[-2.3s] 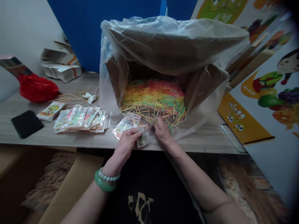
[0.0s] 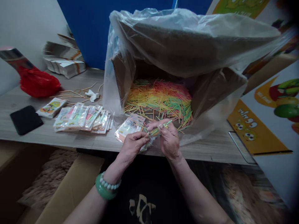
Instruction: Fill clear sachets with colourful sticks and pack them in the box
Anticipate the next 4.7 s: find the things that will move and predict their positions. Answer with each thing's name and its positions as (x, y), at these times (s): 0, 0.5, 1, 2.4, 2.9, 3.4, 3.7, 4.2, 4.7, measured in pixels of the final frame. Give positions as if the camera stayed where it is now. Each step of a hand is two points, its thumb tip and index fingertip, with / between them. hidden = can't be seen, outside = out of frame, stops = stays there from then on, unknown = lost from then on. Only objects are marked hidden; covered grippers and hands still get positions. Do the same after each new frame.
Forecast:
clear printed sachet: (147, 141) (149, 133) (144, 136) hidden hidden hidden hidden hidden hidden
small bunch of colourful sticks: (158, 129) (153, 126) hidden hidden hidden hidden hidden hidden hidden
stack of filled sachets: (87, 118) (87, 118) (87, 118) (89, 119) (85, 124) (84, 130) (83, 132) (98, 124) (95, 134)
left hand: (152, 139)/(151, 138) (153, 130)/(154, 131) (146, 130)/(148, 130) (75, 111)/(73, 117) (85, 120)/(79, 117) (84, 134)/(79, 123) (84, 136)/(87, 123) (99, 129)/(98, 115) (103, 141)/(99, 123)
right hand: (160, 125)/(157, 128) (152, 124)/(147, 123) (148, 128)/(143, 125) unknown

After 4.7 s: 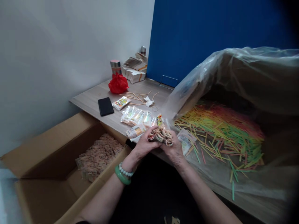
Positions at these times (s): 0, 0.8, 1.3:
stack of filled sachets: (161, 136) (162, 146) (111, 163)
left hand: (162, 144)/(160, 127) (165, 161)/(161, 138) (124, 172)/(121, 151)
right hand: (158, 142)/(162, 131) (161, 153)/(159, 140) (116, 168)/(120, 154)

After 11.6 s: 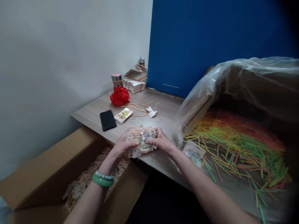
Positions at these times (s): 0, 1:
stack of filled sachets: (141, 141) (148, 139)
left hand: (140, 143)/(139, 129) (145, 149)/(143, 136)

